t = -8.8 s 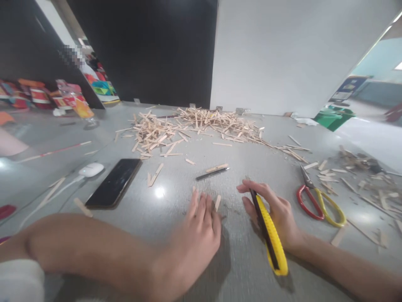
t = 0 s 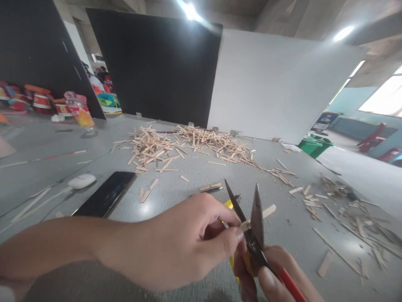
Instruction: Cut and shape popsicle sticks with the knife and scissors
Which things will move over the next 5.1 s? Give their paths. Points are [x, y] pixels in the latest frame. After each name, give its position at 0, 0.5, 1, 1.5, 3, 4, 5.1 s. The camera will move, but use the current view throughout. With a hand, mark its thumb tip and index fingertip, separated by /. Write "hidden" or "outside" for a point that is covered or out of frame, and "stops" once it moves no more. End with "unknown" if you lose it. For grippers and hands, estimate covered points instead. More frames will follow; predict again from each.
scissors with red and yellow handles: hidden hidden hidden [271, 214] [275, 229] [279, 218] [276, 222]
wooden popsicle stick: [252, 221] [250, 219] [249, 202] [242, 183] [242, 237] [241, 224] [239, 242]
left hand: [246, 238]/[242, 270] [243, 232]/[234, 260] [241, 211]/[229, 243] [234, 190]/[226, 211] [233, 239]/[227, 255] [230, 235]/[236, 217] [242, 247]/[228, 270]

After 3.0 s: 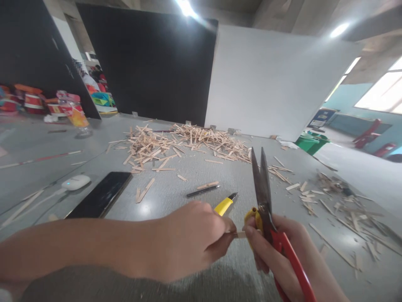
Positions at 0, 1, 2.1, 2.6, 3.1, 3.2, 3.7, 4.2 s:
scissors with red and yellow handles: [269, 226] [274, 215] [270, 219] [264, 223] [263, 230] [265, 230] [266, 233] [269, 227]
wooden popsicle stick: [236, 235] [236, 222] [234, 240] [233, 242] [232, 244] [233, 244] [233, 249] [235, 243]
left hand: [228, 238]/[221, 254] [225, 233]/[231, 215] [236, 245]/[222, 269] unknown
right hand: [237, 225]/[245, 242] [242, 216]/[246, 251] [240, 216]/[240, 246] [235, 219]/[236, 239] [233, 222]/[235, 243] [234, 222]/[235, 244] [235, 225]/[234, 243] [238, 218]/[238, 236]

